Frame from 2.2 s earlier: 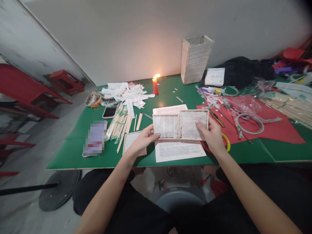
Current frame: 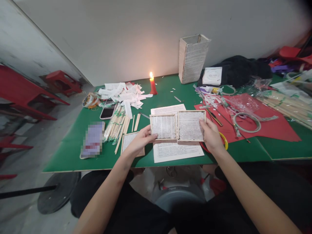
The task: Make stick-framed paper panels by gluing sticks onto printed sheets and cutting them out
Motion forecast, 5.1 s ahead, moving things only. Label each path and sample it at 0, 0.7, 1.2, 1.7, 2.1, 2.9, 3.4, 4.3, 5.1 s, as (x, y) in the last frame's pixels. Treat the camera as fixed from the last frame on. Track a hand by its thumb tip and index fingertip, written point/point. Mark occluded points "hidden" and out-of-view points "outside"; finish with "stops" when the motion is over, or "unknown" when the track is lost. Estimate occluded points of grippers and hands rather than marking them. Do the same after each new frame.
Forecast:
larger stick-framed paper panel: (191, 126) (190, 128) (190, 128) (189, 131) (185, 148) (184, 148) (194, 130) (179, 131) (178, 132)
smaller stick-framed paper panel: (163, 127) (163, 127) (162, 128) (160, 125) (158, 127) (159, 132) (157, 138) stops
left hand: (159, 135)/(161, 127) (160, 135)/(162, 127) (160, 135)/(161, 127) (155, 133)/(156, 125) (152, 130)/(153, 121) (154, 133)/(156, 126) (151, 135)/(158, 128) (166, 149)/(168, 151) (165, 149)/(169, 151)
right hand: (199, 119)/(193, 117) (196, 120)/(191, 120) (197, 120)/(191, 120) (194, 121)/(190, 124) (181, 135)/(182, 138) (180, 136)/(182, 140) (191, 119)/(190, 119) (178, 144)/(177, 147) (177, 146)/(176, 149)

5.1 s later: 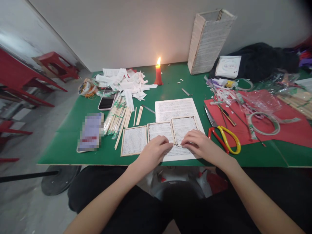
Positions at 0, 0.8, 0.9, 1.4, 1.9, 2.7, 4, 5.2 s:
right hand: (183, 145)/(183, 148) (184, 145)/(183, 148) (184, 144)/(183, 148) (183, 144)/(183, 148) (183, 144)/(183, 148) (184, 144)/(183, 148) (183, 145)/(183, 148) (186, 115)/(186, 117)

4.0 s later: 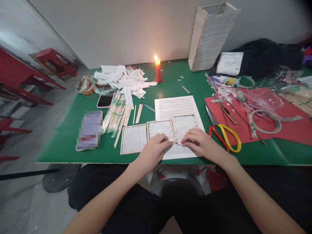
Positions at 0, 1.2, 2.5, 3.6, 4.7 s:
larger stick-framed paper panel: (185, 128) (190, 127) (187, 128) (187, 128) (184, 108)
smaller stick-framed paper panel: (160, 132) (160, 134) (161, 134) (160, 133) (163, 141)
left hand: (169, 146)/(173, 147) (170, 145)/(174, 146) (175, 144)/(179, 144) (176, 144)/(179, 144) (180, 119)/(175, 108)
right hand: (183, 143)/(183, 146) (186, 113)/(186, 115) (181, 115)/(181, 117) (186, 115)/(185, 115) (221, 111)/(216, 112)

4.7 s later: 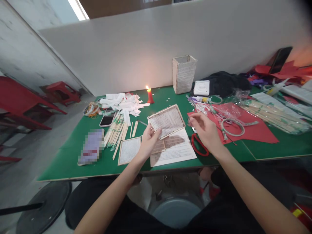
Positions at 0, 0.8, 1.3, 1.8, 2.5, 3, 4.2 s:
larger stick-framed paper panel: (167, 122) (143, 116) (142, 116) (149, 119) (150, 120) (151, 120) (142, 126)
red and yellow scissors: (199, 140) (215, 138) hidden hidden (185, 156) (185, 155) (177, 161)
left hand: (164, 129)/(162, 122) (137, 125)/(135, 115) (135, 125)/(134, 115) (142, 128)/(140, 116) (145, 129)/(143, 120) (149, 136)/(143, 121) (161, 138)/(161, 143)
right hand: (191, 121)/(190, 122) (200, 146)/(202, 144) unknown

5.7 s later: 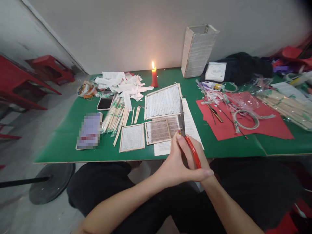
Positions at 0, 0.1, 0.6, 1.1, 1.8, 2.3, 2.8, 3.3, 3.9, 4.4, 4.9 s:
larger stick-framed paper panel: (163, 102) (164, 105) (167, 119) (165, 116) (165, 116) (171, 105) (170, 106) (164, 103) (149, 98) (163, 103) (154, 104)
red and yellow scissors: (186, 138) (185, 137) (187, 151) (188, 148) (188, 147) (199, 148) (198, 153) (193, 152) (192, 159) (194, 157) (199, 145)
left hand: (212, 176)/(186, 135) (210, 170)/(188, 138) unknown
right hand: (177, 138)/(176, 146) (175, 138)/(175, 146) (178, 148)/(182, 160) (177, 146)/(182, 158) (178, 144)/(183, 157) (185, 145)/(188, 153) (184, 157)/(190, 154) (185, 162)/(181, 150) (192, 171)/(184, 164) (191, 163)/(185, 163) (192, 149)/(193, 152)

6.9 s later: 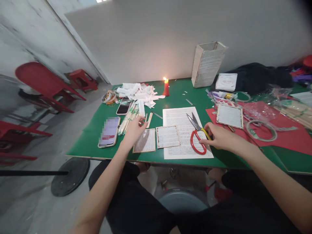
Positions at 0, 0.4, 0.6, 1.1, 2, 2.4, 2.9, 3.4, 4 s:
red and yellow scissors: (199, 132) (199, 132) (199, 132) (206, 132) (220, 132) stops
short wooden stick: (149, 120) (149, 120) (148, 117) (150, 116) (180, 127) (180, 130) (178, 129) (178, 129) hidden
left hand: (147, 122)/(146, 121) (150, 121)/(148, 120) (147, 121)/(148, 121) (146, 120)/(148, 122) (188, 132)/(180, 128) (186, 146)/(190, 141) (183, 147)/(186, 139) (182, 147)/(185, 141) (181, 148)/(181, 148)
right hand: (199, 140)/(206, 134) (206, 141)/(205, 127) (208, 140)/(204, 125) unknown

